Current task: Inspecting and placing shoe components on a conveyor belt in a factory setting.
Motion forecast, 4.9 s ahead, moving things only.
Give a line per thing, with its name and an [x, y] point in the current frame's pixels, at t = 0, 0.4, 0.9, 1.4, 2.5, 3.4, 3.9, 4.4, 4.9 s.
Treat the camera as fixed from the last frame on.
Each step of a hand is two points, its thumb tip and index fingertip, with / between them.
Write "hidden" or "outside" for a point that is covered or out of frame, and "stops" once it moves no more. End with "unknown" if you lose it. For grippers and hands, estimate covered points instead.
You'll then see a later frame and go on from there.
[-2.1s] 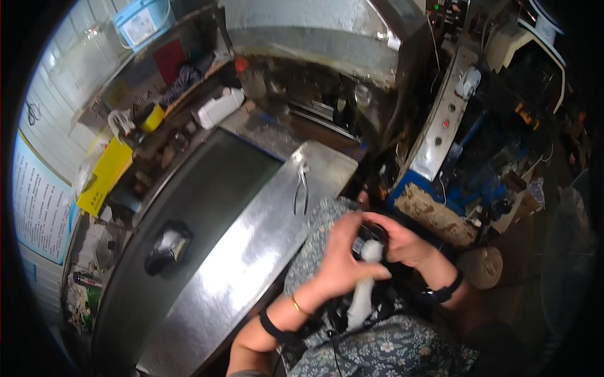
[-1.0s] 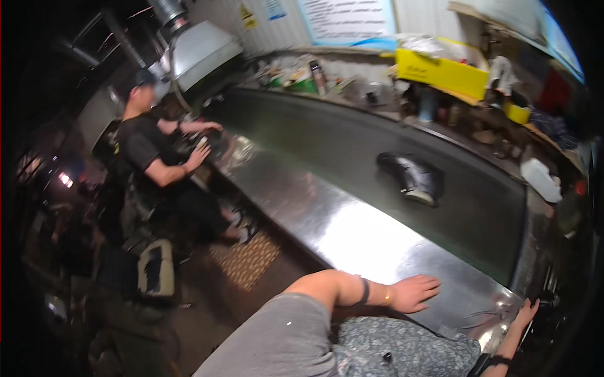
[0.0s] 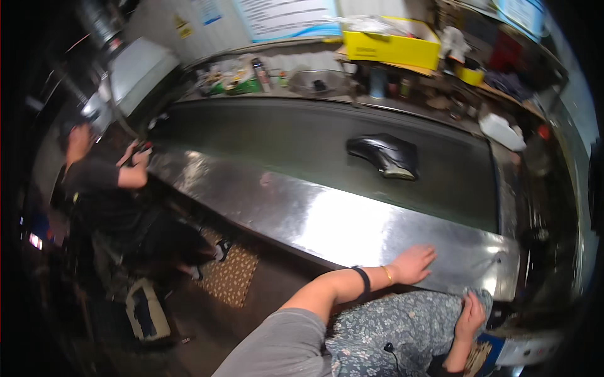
black shoe with white insole: [386, 155] [392, 154] [421, 156] [487, 305] [463, 368] [464, 366] [457, 364] [462, 361] [453, 363]
left hand: [426, 275]/[434, 256] [389, 178]/[380, 169] [404, 185]/[392, 168] [439, 297]/[453, 315] [466, 343]/[480, 317] [469, 326]/[465, 320] [439, 337]/[444, 322] [457, 326]/[451, 315] [454, 322]/[464, 310]
right hand: [468, 301]/[471, 294] [468, 303]/[470, 295] [468, 300]/[471, 293] [524, 310]/[539, 287] [473, 354]/[453, 345] [445, 352]/[464, 342] [438, 356]/[463, 350] [439, 360]/[465, 351] [431, 361]/[457, 353]

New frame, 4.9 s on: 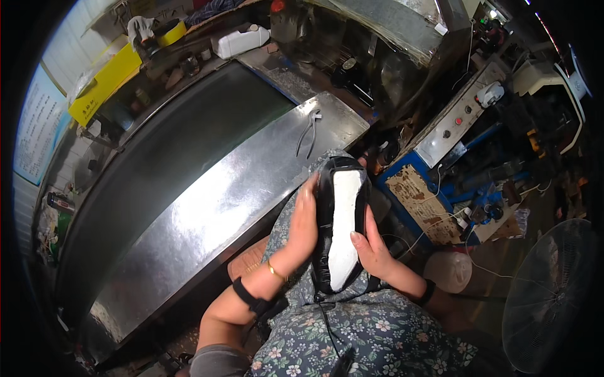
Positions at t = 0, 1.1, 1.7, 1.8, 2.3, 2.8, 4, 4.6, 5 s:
black shoe with white insole: [342, 226] [349, 223] [380, 240] [366, 198] [321, 69] [323, 59] stops
left hand: [311, 197]/[314, 180] [359, 218]/[345, 164] [289, 192]/[283, 179] [256, 194]/[248, 179] [264, 195]/[255, 177] [280, 163]/[282, 153] unknown
right hand: [350, 238]/[364, 206] [359, 203]/[353, 171] [423, 228]/[406, 227] [417, 196]/[398, 192] [325, 79]/[331, 68] [324, 198]/[319, 184] unknown

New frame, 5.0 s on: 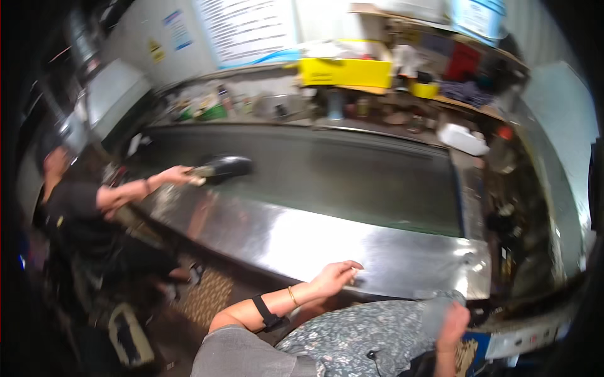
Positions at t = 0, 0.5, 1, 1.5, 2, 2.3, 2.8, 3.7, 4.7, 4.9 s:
black shoe with white insole: [226, 169] [226, 169] [226, 169] [226, 169] [226, 169] [226, 169] [226, 169] [297, 181] [410, 366] [448, 373]
left hand: [355, 275]/[359, 270] [300, 257]/[290, 241] [305, 258]/[293, 241] [306, 258]/[293, 241] unknown
right hand: [452, 315]/[454, 307] [462, 278]/[472, 266] [468, 278]/[476, 266] [468, 277]/[477, 265] [467, 277]/[476, 266] [467, 277]/[476, 266] [466, 278]/[475, 267] [466, 279]/[472, 270] [459, 330]/[463, 315] [456, 340]/[465, 327]

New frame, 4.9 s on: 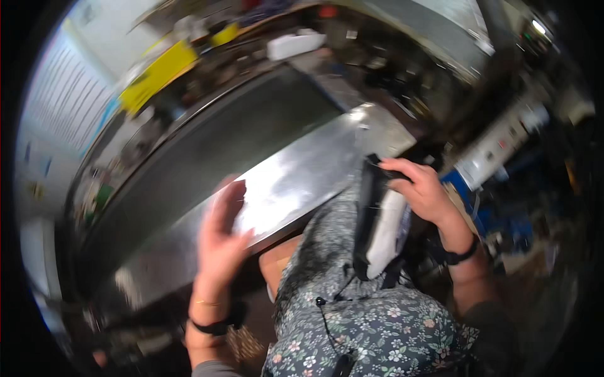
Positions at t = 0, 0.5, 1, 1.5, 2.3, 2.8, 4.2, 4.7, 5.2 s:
black shoe with white insole: [381, 220] [370, 238] [371, 220] [371, 235] [359, 231] [362, 231] [365, 243] [370, 282] [349, 250]
left hand: [249, 232]/[228, 184] [396, 208]/[377, 171] [376, 203]/[371, 165] [371, 207]/[366, 181] [346, 197]/[339, 197] [347, 230]/[340, 206] [384, 217]/[381, 179] [408, 240]/[404, 196] unknown
right hand: [393, 187]/[389, 169] [397, 199]/[383, 177] [386, 224]/[391, 203] [379, 224]/[376, 216] [362, 232]/[383, 209] [368, 237]/[391, 212] [385, 218]/[395, 184] [424, 234]/[400, 217] [384, 196]/[371, 176]

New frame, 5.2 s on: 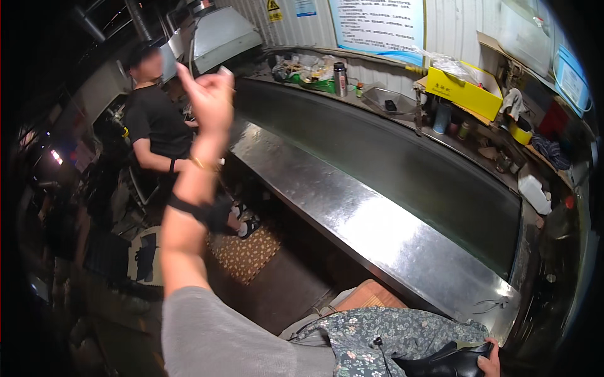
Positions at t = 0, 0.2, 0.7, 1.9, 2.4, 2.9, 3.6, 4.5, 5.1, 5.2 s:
black shoe with white insole: [449, 362] [446, 361] [438, 375] hidden hidden hidden hidden hidden hidden hidden
left hand: [228, 78]/[181, 70] [131, 51]/[99, 60] [220, 63]/[202, 49] [436, 271]/[444, 254] stops
right hand: [480, 357]/[485, 340] [473, 359]/[481, 334] outside/[477, 358] [496, 317]/[507, 314] [497, 319]/[507, 315] [500, 322]/[508, 320] [498, 323]/[506, 320] [486, 242]/[492, 225] [454, 190]/[461, 170] [456, 191]/[463, 166]

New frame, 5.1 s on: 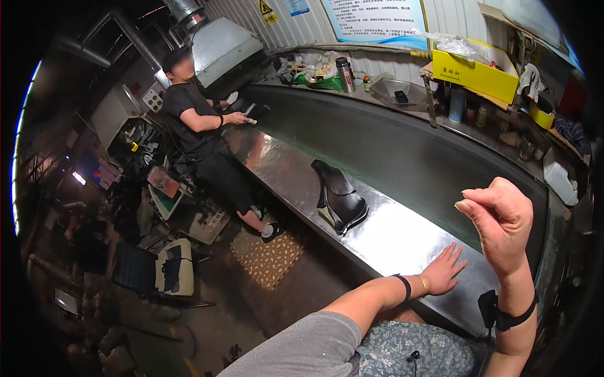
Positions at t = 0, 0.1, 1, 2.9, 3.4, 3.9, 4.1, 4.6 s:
black shoe with white insole: [340, 198] [340, 198] [340, 198] [370, 201] [411, 236] [422, 243] [423, 243] [437, 263]
right hand: [460, 210]/[469, 185] [463, 209]/[472, 178] [457, 224]/[463, 201] [464, 348]/[465, 343] [465, 347]/[466, 342] [464, 345]/[467, 341] [464, 345]/[467, 341] [475, 348]/[480, 341]

